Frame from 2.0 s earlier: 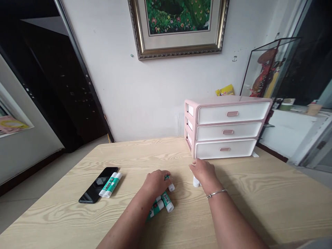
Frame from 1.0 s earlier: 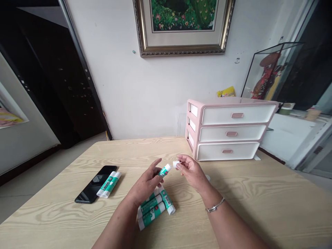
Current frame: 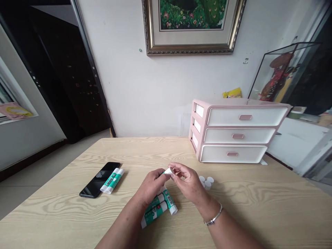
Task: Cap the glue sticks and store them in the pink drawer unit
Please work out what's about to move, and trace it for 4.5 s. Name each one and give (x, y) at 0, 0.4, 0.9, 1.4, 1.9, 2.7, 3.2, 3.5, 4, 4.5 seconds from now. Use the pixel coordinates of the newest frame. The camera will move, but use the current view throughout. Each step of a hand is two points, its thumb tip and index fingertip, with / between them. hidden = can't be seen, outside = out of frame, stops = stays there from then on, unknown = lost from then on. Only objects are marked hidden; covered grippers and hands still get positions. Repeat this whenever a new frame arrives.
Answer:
green and white glue stick: (162, 176) (152, 174) (146, 173) (127, 173) (124, 175) (122, 181) stops
green and white glue stick: (151, 197) (151, 197) (151, 197) (151, 197) (151, 197) (151, 197) (152, 192) (150, 184) (160, 176) (162, 178)
white glue stick cap: (169, 171) (154, 167) (148, 165) (131, 169) (127, 171) stops
white glue stick cap: hidden hidden hidden hidden hidden hidden hidden (180, 171) (174, 169) (169, 172)
left hand: (168, 172)/(169, 181) (154, 160)/(155, 175) (148, 160)/(149, 173) (130, 174)/(128, 176) (126, 177)/(121, 175) (153, 186)/(150, 187) (148, 195)/(150, 190) (151, 185)/(150, 185) (163, 181)/(165, 175) (163, 183)/(166, 178)
right hand: (171, 174)/(170, 163) (181, 166)/(179, 160) (184, 163)/(182, 161) (192, 158)/(189, 156) (199, 156)/(196, 154) (198, 177)/(200, 176) (196, 172)/(195, 168) (179, 168)/(178, 169) (174, 171)/(172, 164) (172, 173)/(168, 165)

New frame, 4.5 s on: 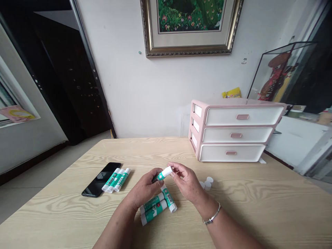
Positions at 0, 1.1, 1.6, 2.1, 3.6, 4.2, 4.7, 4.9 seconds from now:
green and white glue stick: (161, 176) (145, 176) (144, 176) hidden (128, 181) stops
white glue stick cap: (168, 171) (147, 168) (146, 169) hidden (133, 172) stops
white glue stick cap: hidden hidden hidden hidden hidden (185, 170) (176, 174) (175, 175)
left hand: (162, 182)/(165, 177) (146, 164)/(147, 177) (146, 165)/(146, 177) unknown
right hand: (171, 172)/(168, 164) (176, 168)/(174, 164) (180, 164)/(176, 162) (180, 163)/(177, 163) (202, 175)/(198, 171) (184, 172)/(180, 167) (176, 174)/(174, 168) (176, 173)/(173, 169)

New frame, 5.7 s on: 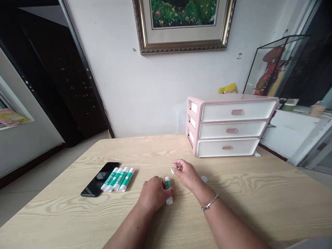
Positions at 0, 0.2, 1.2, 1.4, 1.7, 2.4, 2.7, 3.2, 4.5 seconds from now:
green and white glue stick: (169, 190) (169, 189) (168, 178) (166, 175) (166, 174) (149, 174) (139, 175) (139, 175) (130, 179)
green and white glue stick: (155, 210) (155, 210) (155, 210) (155, 210) (155, 210) (155, 210) (155, 210) (159, 224) (167, 180)
white glue stick cap: (173, 169) (173, 169) (174, 165) (173, 165) (172, 166) (151, 166) (141, 167) (143, 170) (134, 170)
left hand: (169, 189)/(164, 192) (170, 188)/(165, 192) (169, 180)/(170, 179) (166, 178)/(169, 176) (166, 178)/(170, 174) (151, 163)/(152, 177) (141, 163)/(142, 174) (145, 173)/(138, 179) (157, 178)/(162, 172)
right hand: (173, 168)/(172, 163) (173, 167)/(172, 163) (173, 162)/(173, 158) (174, 161)/(172, 155) (173, 164)/(168, 158) (164, 192)/(164, 189) (163, 218)/(162, 207) (167, 235)/(162, 220) (172, 185)/(165, 179)

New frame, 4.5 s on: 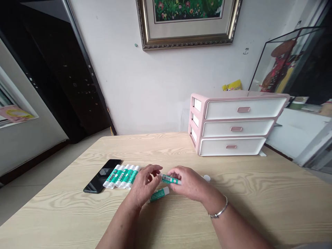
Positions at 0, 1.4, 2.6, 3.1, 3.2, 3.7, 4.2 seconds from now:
green and white glue stick: (170, 180) (152, 171) (161, 179) (150, 177) (148, 176) (144, 175) (144, 175)
white glue stick cap: hidden (196, 172) (166, 174) (152, 167) (151, 168) (147, 168) (147, 172)
left hand: (159, 176)/(164, 170) (159, 175)/(159, 171) (162, 187)/(168, 180) (153, 165)/(154, 179) (150, 164)/(152, 178) (146, 162)/(147, 177) (146, 175)/(142, 178)
right hand: (174, 184)/(167, 178) (196, 171)/(193, 170) (167, 175)/(164, 169) (175, 165)/(174, 156) (175, 165)/(173, 157) (174, 166)/(170, 165) (175, 170)/(171, 170)

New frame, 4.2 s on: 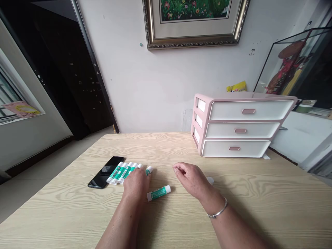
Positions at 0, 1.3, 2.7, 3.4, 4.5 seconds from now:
green and white glue stick: (137, 167) (137, 167) (137, 167) (137, 167) (133, 173)
green and white glue stick: (159, 193) (162, 173) (156, 174) (157, 173) (152, 183)
green and white glue stick: (115, 172) (115, 172) (115, 172) (115, 172) (120, 167)
white glue stick cap: (210, 181) (177, 167) (158, 167) (162, 170) (157, 175)
left hand: (149, 173)/(144, 176) (167, 173)/(168, 171) (157, 165)/(157, 179) (164, 170)/(156, 179) (136, 169)/(130, 165)
right hand: (178, 169)/(174, 169) (177, 167)/(174, 161) (178, 167)/(177, 156) (175, 169)/(171, 163) (155, 195)/(151, 179)

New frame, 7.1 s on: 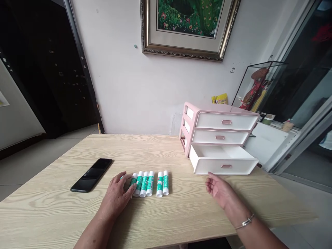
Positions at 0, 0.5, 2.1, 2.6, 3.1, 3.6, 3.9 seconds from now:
green and white glue stick: (150, 183) (150, 183) (150, 183) (150, 183) (150, 183) (140, 182) (149, 181)
green and white glue stick: (160, 184) (148, 183) (193, 149) hidden hidden hidden (198, 154)
green and white glue stick: (166, 183) (157, 180) hidden hidden hidden (213, 156) (213, 156)
white glue stick cap: (152, 174) (152, 174) (152, 174) (152, 174) (152, 174) (142, 174) (148, 176)
white glue stick cap: (160, 174) (149, 174) (188, 144) hidden hidden hidden hidden
white glue stick cap: (166, 173) (157, 174) hidden hidden hidden (209, 153) (209, 153)

